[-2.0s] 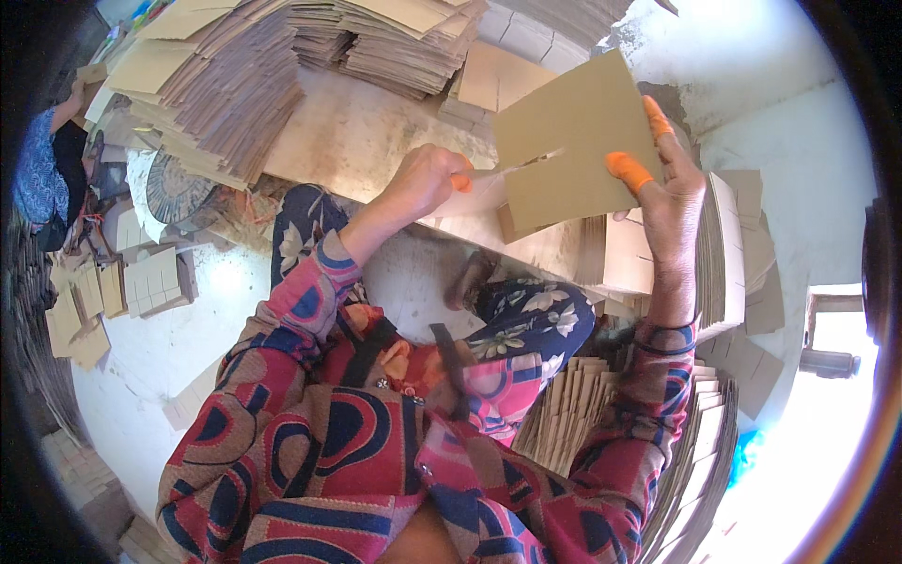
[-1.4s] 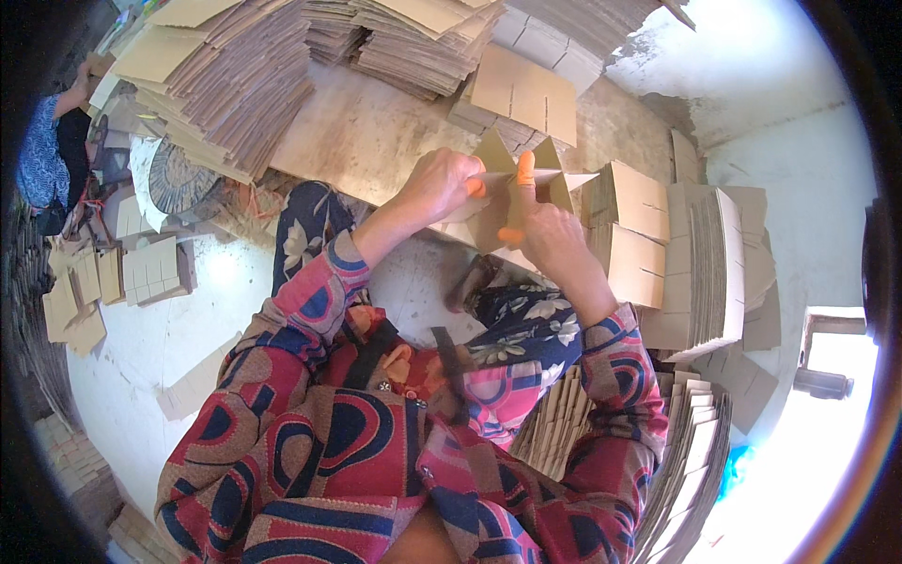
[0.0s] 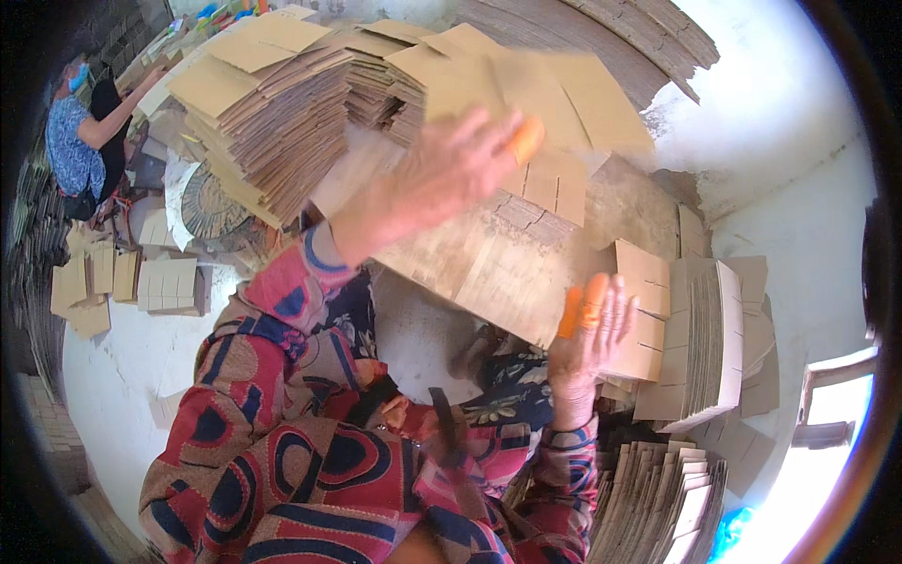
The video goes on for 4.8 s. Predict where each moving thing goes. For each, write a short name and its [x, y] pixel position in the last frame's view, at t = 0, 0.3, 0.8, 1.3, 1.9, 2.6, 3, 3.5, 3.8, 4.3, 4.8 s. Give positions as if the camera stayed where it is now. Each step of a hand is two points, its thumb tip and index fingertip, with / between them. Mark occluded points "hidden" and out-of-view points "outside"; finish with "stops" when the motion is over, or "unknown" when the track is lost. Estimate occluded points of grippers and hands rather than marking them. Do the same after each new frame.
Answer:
interlocked cardboard divider: [543, 106] [459, 32] [473, 59] stops
single-slot cardboard sheet: [514, 102] [452, 34] hidden hidden hidden hidden hidden hidden hidden hidden hidden
two-slot cardboard sheet: [550, 180] [550, 180] [550, 180] [550, 180] [545, 177] [558, 175] [586, 208] [514, 257] [513, 258] [498, 264] [500, 269]
single-slot cardboard sheet: [643, 278] [643, 278] [643, 278] [643, 278] [652, 279] [649, 278] [667, 260] [637, 242] [605, 228] [555, 242] [526, 264]
left hand: [484, 156]/[533, 132] [466, 67]/[474, 54] [493, 139]/[487, 111] [369, 286]/[366, 257] [530, 208]/[533, 182] [548, 182]/[543, 179] [539, 202]/[536, 199] [489, 241]/[490, 238] [488, 243]/[489, 239] [499, 249]/[496, 244] [507, 247]/[506, 235]
right hand: [571, 302]/[596, 281] [528, 332]/[541, 313] [545, 329]/[557, 312] [605, 280]/[647, 288] [625, 296]/[627, 298] [621, 293]/[627, 295] [654, 292]/[678, 274] [677, 274]/[711, 228] [642, 258]/[670, 208] [577, 263]/[591, 218] [532, 287]/[542, 235]

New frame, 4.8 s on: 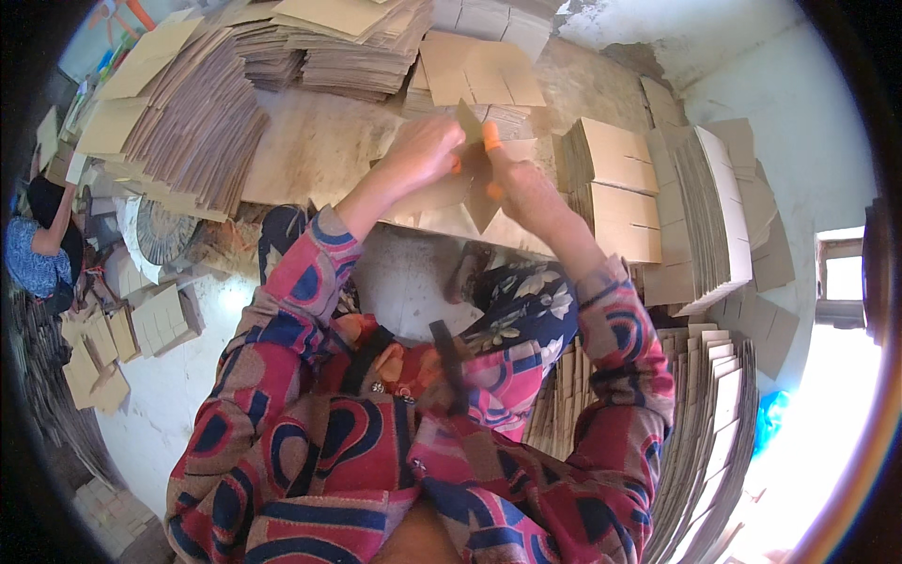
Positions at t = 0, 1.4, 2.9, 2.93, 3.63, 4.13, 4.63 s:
two-slot cardboard sheet: [454, 180] [458, 172] [453, 175] [453, 173] [428, 222] [197, 13] [122, 90]
single-slot cardboard sheet: [476, 166] [490, 158] [462, 168] [457, 168] [331, 58] outside [141, 57]
single-slot cardboard sheet: [620, 155] [622, 152] [421, 180] [421, 183] [402, 229] [67, 142] [105, 103]
left hand: [456, 155]/[450, 143] [414, 185]/[400, 149] [418, 176]/[414, 170] [418, 176]/[414, 170] [402, 192]/[412, 175] [197, 155]/[186, 127] [137, 127]/[129, 119]
right hand: [494, 190]/[490, 132] [605, 162]/[612, 162] [446, 198]/[472, 136] [450, 187]/[484, 126] [481, 209]/[470, 196] [496, 228]/[525, 209] [518, 275]/[529, 263]

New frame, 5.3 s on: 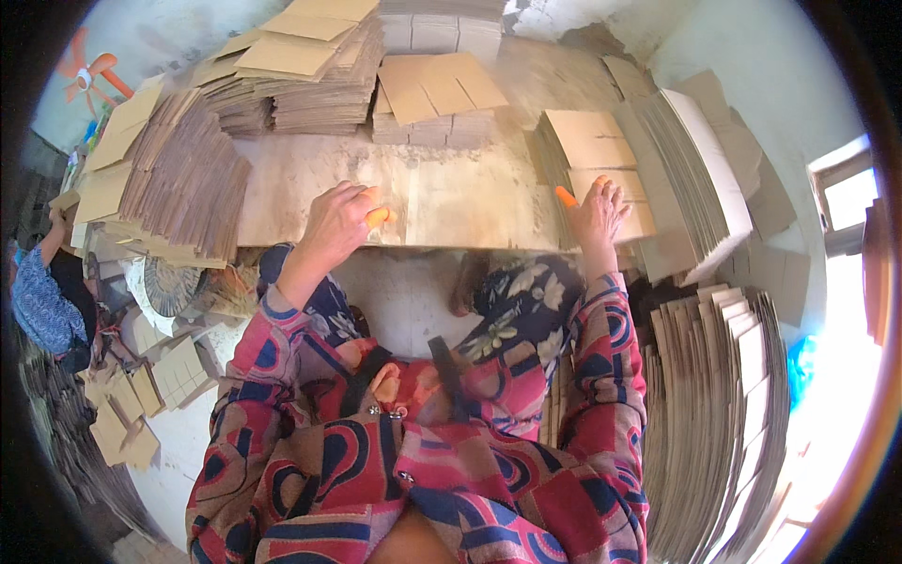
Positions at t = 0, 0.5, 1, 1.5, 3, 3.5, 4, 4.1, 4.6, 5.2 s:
two-slot cardboard sheet: [440, 86] [439, 90] [440, 66] [434, 174] [419, 189] [439, 186] [435, 188] [436, 187] [414, 197] [441, 178]
single-slot cardboard sheet: [589, 140] [591, 143] [597, 142] [579, 85] [462, 136] [466, 177] [465, 182] [465, 181] [468, 216] [451, 143]
single-slot cardboard sheet: [620, 206] [620, 206] [620, 206] [620, 206] [620, 206] [620, 206] [604, 196] [627, 196] [480, 112] [406, 180]
left hand: [384, 218]/[377, 196] [419, 139]/[409, 110] [414, 86]/[413, 78] [388, 192]/[387, 184] [406, 172]/[408, 175] [410, 186]/[402, 156] [391, 192]/[378, 163] [391, 194]/[377, 163] [391, 195]/[389, 181] [398, 193]/[396, 187]
right hand: [561, 192]/[606, 179] [561, 167]/[580, 165] [581, 165]/[581, 147] [639, 105]/[648, 66] [501, 140]/[492, 108] [566, 192]/[606, 168] [605, 216]/[612, 218] [613, 217]/[621, 215] [567, 116]/[576, 60] [446, 182]/[435, 139]

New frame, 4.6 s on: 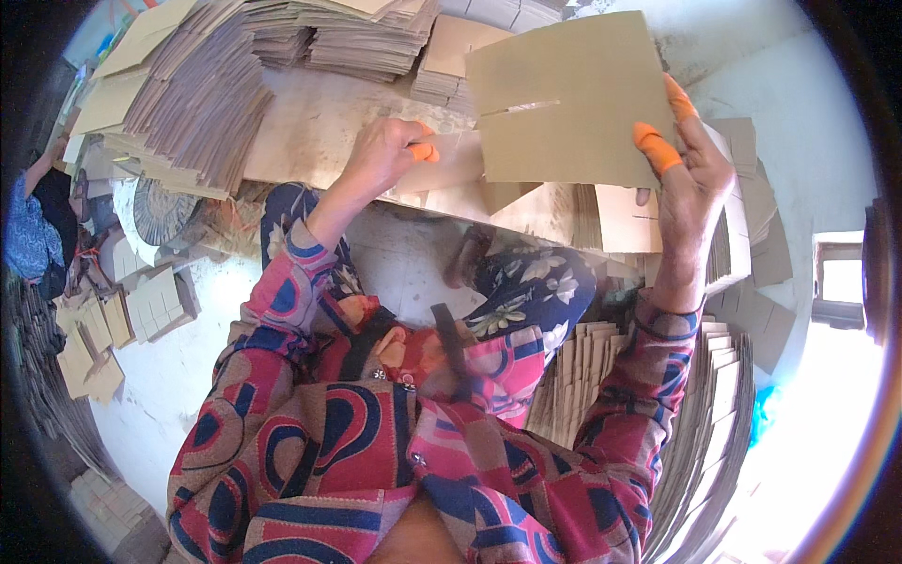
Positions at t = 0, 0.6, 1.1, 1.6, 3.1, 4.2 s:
two-slot cardboard sheet: [451, 161] [488, 149] [473, 150] [465, 221] [129, 54] [129, 54]
single-slot cardboard sheet: [507, 195] [510, 118] [501, 135] hidden hidden hidden
single-slot cardboard sheet: [567, 102] [459, 144] [447, 164] [456, 219] hidden hidden
two-slot cardboard sheet: [454, 47] [454, 47] [454, 47] [454, 47] [454, 47] [488, 60]
left hand: [430, 155]/[430, 140] [439, 154]/[438, 148] [440, 151]/[448, 111] [438, 175]/[467, 147] [310, 114]/[304, 89] [472, 86]/[467, 78]
right hand: [645, 133]/[666, 85] [495, 156]/[494, 110] [487, 161]/[525, 119] [513, 204]/[494, 181] [607, 208]/[637, 203] [611, 157]/[619, 163]

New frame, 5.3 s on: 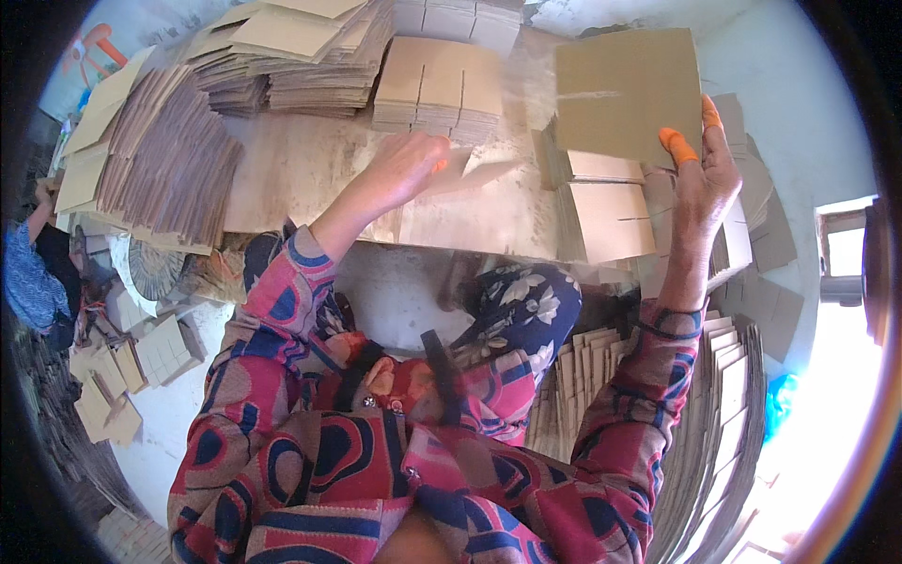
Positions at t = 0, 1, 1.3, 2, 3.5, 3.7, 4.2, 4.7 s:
two-slot cardboard sheet: [458, 172] [434, 171] [448, 173] [444, 168] [417, 166] [415, 164] [417, 172] [445, 169]
single-slot cardboard sheet: [627, 96] [478, 138] [467, 160] [469, 161] [475, 193] [470, 195] [469, 198] [472, 165]
single-slot cardboard sheet: [603, 165] [603, 165] [603, 165] [600, 147] [406, 134] [399, 135] [400, 142] [405, 177]
left hand: [436, 159]/[437, 155] [443, 160]/[439, 150] [445, 157]/[443, 142] [396, 175]/[386, 132] [400, 160]/[393, 156] [401, 156]/[393, 152] [406, 157]/[399, 151] [409, 172]/[402, 161]
right hand: [673, 135]/[701, 96] [519, 155]/[521, 105] [492, 178]/[495, 130] [568, 167]/[590, 164] [478, 123]/[466, 87] [464, 130]/[456, 94] [469, 149]/[449, 114] [449, 164]/[496, 124]

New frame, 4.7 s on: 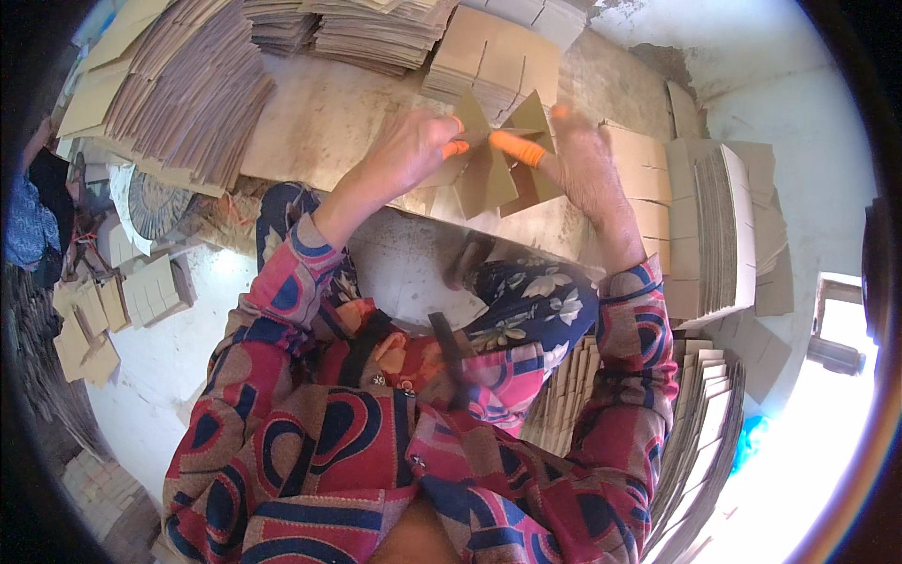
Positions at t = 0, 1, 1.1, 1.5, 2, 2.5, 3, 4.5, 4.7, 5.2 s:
two-slot cardboard sheet: [500, 152] [490, 171] [508, 147] outside outside stops
two-slot cardboard sheet: [499, 56] [499, 56] [499, 56] [499, 56] [499, 56] [501, 59] [506, 67] [500, 158] [499, 162] [491, 155]
single-slot cardboard sheet: [638, 165] [638, 165] [638, 165] [638, 165] [638, 165] [638, 165] [639, 164] [629, 138] [620, 130] [575, 137]
left hand: [461, 147]/[455, 134] [436, 154]/[456, 138] [436, 156]/[456, 135] outside [407, 10]/outside [493, 93]/[485, 65] [490, 86]/[481, 83] [477, 150]/[476, 145] stops
right hand: [508, 149]/[559, 119] [542, 178]/[532, 158] [556, 181]/[547, 153] [612, 206]/[622, 176] [621, 191]/[641, 182] [603, 176]/[617, 187] [601, 167]/[612, 177] [680, 180]/[709, 128] [667, 169]/[693, 115] [616, 154]/[634, 99]

